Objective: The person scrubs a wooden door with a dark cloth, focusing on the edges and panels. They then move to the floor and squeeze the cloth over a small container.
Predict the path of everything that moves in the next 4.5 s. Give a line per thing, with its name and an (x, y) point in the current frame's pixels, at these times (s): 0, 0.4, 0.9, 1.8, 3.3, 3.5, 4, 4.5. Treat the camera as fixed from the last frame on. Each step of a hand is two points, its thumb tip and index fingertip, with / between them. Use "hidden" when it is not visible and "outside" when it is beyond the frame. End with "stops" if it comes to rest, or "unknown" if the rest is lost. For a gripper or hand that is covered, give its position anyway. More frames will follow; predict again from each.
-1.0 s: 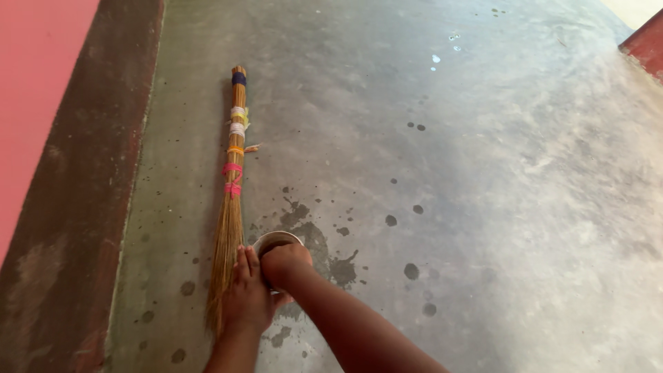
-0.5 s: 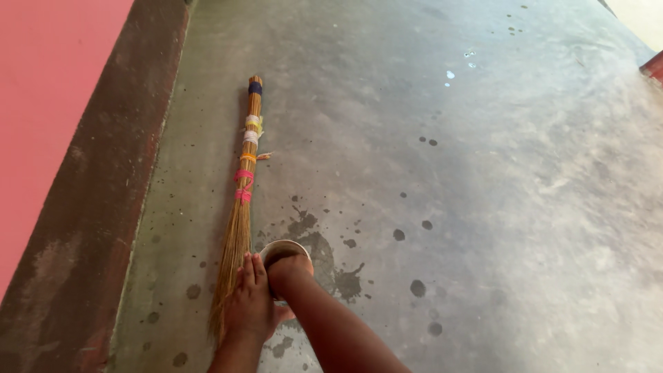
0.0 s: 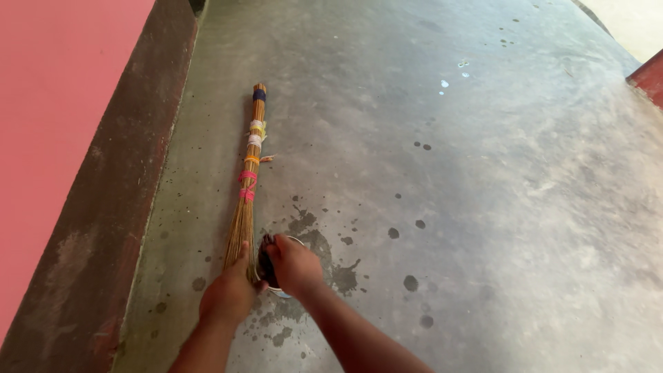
left hand: (265, 285)/(245, 244) (264, 262)/(267, 251) (252, 254)/(262, 239) (265, 263)/(263, 251) (270, 251)/(270, 236) (278, 260)/(283, 238) (270, 254)/(275, 243) (271, 254)/(275, 246)
right hand: (272, 248)/(277, 251) (287, 230)/(276, 246) (256, 258)/(262, 243) (270, 274)/(269, 248) (267, 274)/(281, 262) (276, 258)/(269, 262) (264, 278)/(266, 276) (271, 272)/(274, 267)

